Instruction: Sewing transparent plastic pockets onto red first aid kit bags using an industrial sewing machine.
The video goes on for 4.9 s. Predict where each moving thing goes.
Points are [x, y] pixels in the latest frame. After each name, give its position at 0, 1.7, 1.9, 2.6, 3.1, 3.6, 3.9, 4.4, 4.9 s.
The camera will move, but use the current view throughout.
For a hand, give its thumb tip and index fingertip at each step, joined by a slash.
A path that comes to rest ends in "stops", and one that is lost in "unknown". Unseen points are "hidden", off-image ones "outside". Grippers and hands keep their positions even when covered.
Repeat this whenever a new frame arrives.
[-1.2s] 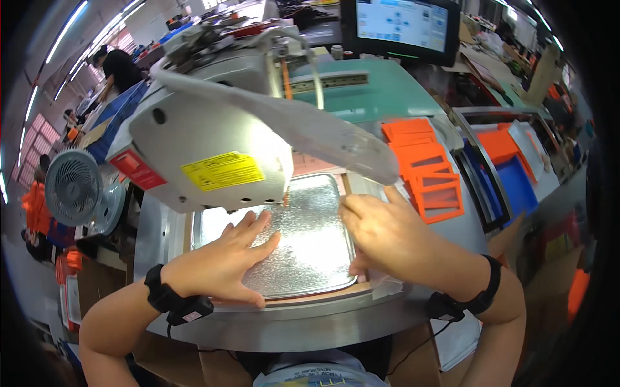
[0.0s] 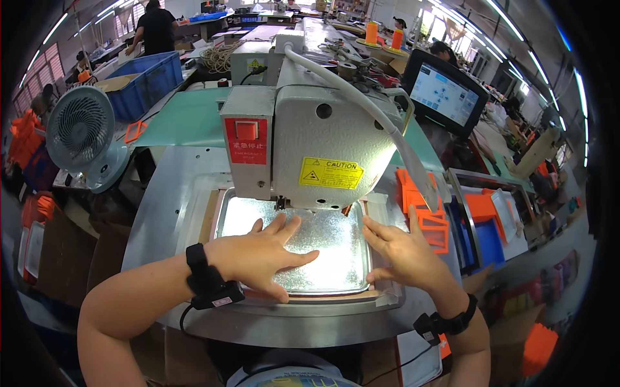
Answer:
orange first aid case shell with silver lining: [293, 242] [291, 246] [287, 246] [263, 232] [272, 221] [295, 233] [307, 233] [302, 225] [291, 241]
left hand: [281, 302]/[315, 254] [280, 302]/[316, 253] [275, 303]/[311, 252] [248, 284]/[287, 237] [249, 256]/[273, 217] [267, 246]/[270, 215] [281, 249]/[282, 218] [286, 245]/[286, 213] [264, 254]/[260, 198]
right hand: [369, 284]/[367, 230] [366, 290]/[365, 235] [365, 290]/[363, 235] [335, 275]/[339, 228] [332, 243]/[334, 211] [351, 230]/[347, 192] [359, 231]/[353, 179] [354, 222]/[351, 193] [361, 270]/[371, 233]

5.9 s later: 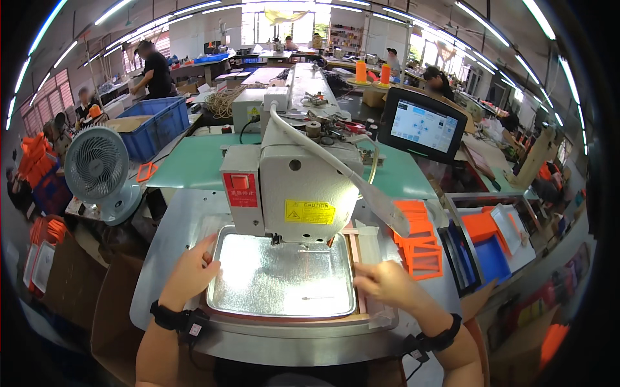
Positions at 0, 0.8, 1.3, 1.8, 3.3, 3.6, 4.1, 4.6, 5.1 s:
orange first aid case shell with silver lining: [282, 273] [279, 270] [276, 275] [278, 281] [281, 270] [257, 263] [223, 235] [138, 253] [142, 241]
red-handled thread snips: [344, 126] [383, 101] [368, 340] [329, 328] [379, 291] [331, 293] [305, 297] [273, 288] [289, 259]
left hand: [215, 268]/[216, 241] [267, 312]/[266, 306] [270, 298]/[269, 295] [276, 290]/[270, 286] [214, 275]/[209, 260] [193, 269]/[196, 265] [242, 280]/[238, 269] [146, 297]/[133, 283] [142, 294]/[134, 280]
right hand: [362, 276]/[361, 272] [405, 103]/[397, 112] [376, 354]/[375, 337] [338, 332]/[353, 330] [375, 297]/[378, 296] [336, 295]/[334, 275] [315, 302]/[301, 282] [277, 300]/[283, 285] [296, 257]/[292, 235]

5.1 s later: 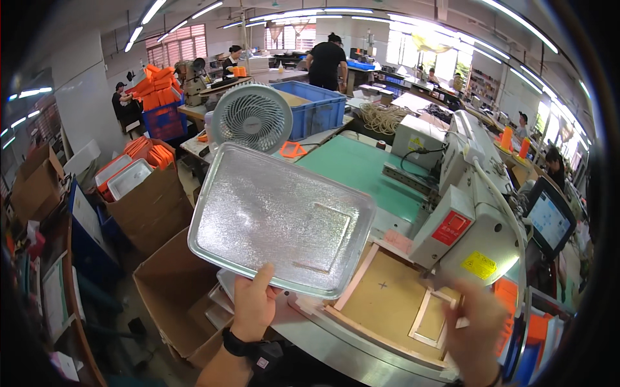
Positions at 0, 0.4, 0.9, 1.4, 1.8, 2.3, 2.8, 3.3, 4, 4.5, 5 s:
orange first aid case shell with silver lining: [281, 221] [216, 236] [214, 237] [210, 241] [211, 258] [213, 291] [209, 300] [211, 303] [221, 299] stops
red-handled thread snips: [444, 293] [497, 189] hidden hidden hidden hidden hidden hidden hidden hidden hidden
left hand: [255, 270]/[250, 253] [238, 251]/[258, 241] [251, 254]/[292, 247] [247, 252]/[288, 245] [249, 255]/[293, 247] [246, 277]/[288, 260] [235, 271]/[276, 250] [232, 270]/[274, 248] [227, 275]/[272, 251] [229, 291]/[279, 265] [245, 287]/[294, 264]
right hand: [439, 293]/[449, 274] [506, 199]/[502, 187] unknown

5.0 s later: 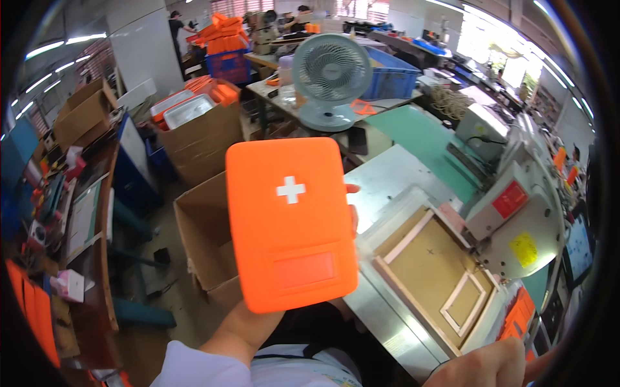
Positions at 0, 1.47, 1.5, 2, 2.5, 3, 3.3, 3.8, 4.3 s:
orange first aid case shell with silver lining: [292, 223] [339, 227] [339, 227] [343, 228] [342, 228] hidden hidden hidden [342, 229]
left hand: [323, 208]/[370, 202] [374, 216]/[411, 217] [374, 217]/[410, 217] [380, 219]/[413, 220] [382, 216]/[414, 221] unknown

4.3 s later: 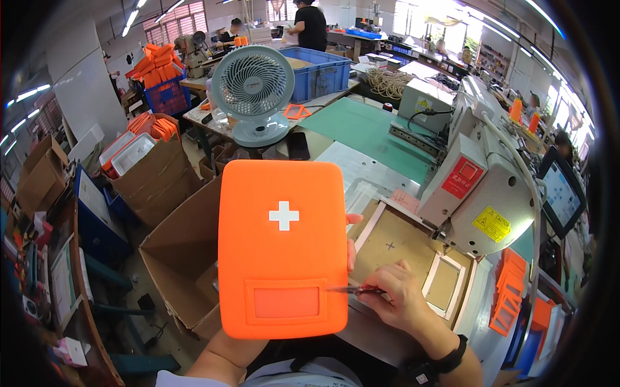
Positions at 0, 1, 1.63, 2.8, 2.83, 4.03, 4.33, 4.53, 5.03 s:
red-handled thread snips: [357, 289] [357, 292] [354, 310] [357, 296] [357, 296] [353, 299] [346, 300] [365, 284] [356, 292]
left hand: [320, 229]/[362, 228] [316, 232]/[360, 230] [314, 234]/[359, 233] [309, 238]/[357, 238] [309, 238]/[356, 237] [308, 237]/[356, 237] [306, 237]/[356, 237] [307, 235]/[358, 236] [310, 228]/[360, 230]
right hand: [358, 299]/[367, 290] [366, 302]/[371, 293] [350, 320]/[356, 309] [363, 308]/[371, 299] [363, 307]/[371, 299] [355, 311]/[360, 302] [351, 313]/[360, 303] [354, 298]/[362, 293] [348, 307]/[349, 303]

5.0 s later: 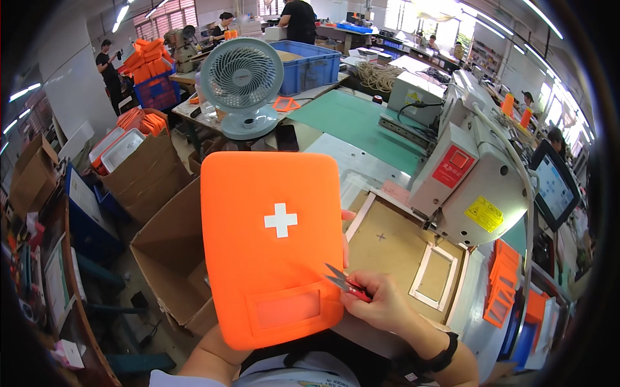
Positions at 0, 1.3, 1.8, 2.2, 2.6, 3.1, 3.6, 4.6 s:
orange first aid case shell with silver lining: [273, 249] [274, 246] [175, 249] [162, 252] [230, 239] [227, 226] hidden hidden
red-handled thread snips: [349, 284] [353, 335] [357, 321] [384, 305] [395, 313] [554, 155] [523, 160] [523, 160]
left hand: [301, 218]/[351, 221] [290, 213]/[345, 213] [201, 198]/[223, 182] [145, 266]/[139, 265] [209, 247]/[197, 247] [184, 211]/[183, 200] [332, 272]/[351, 258] [383, 258]/[403, 232]
right hand: [341, 299]/[341, 295] [346, 344]/[351, 342] [358, 335]/[353, 315] [386, 321]/[384, 299] [408, 323]/[394, 299] [550, 174]/[552, 147] [533, 202]/[531, 195] [508, 318]/[514, 309]

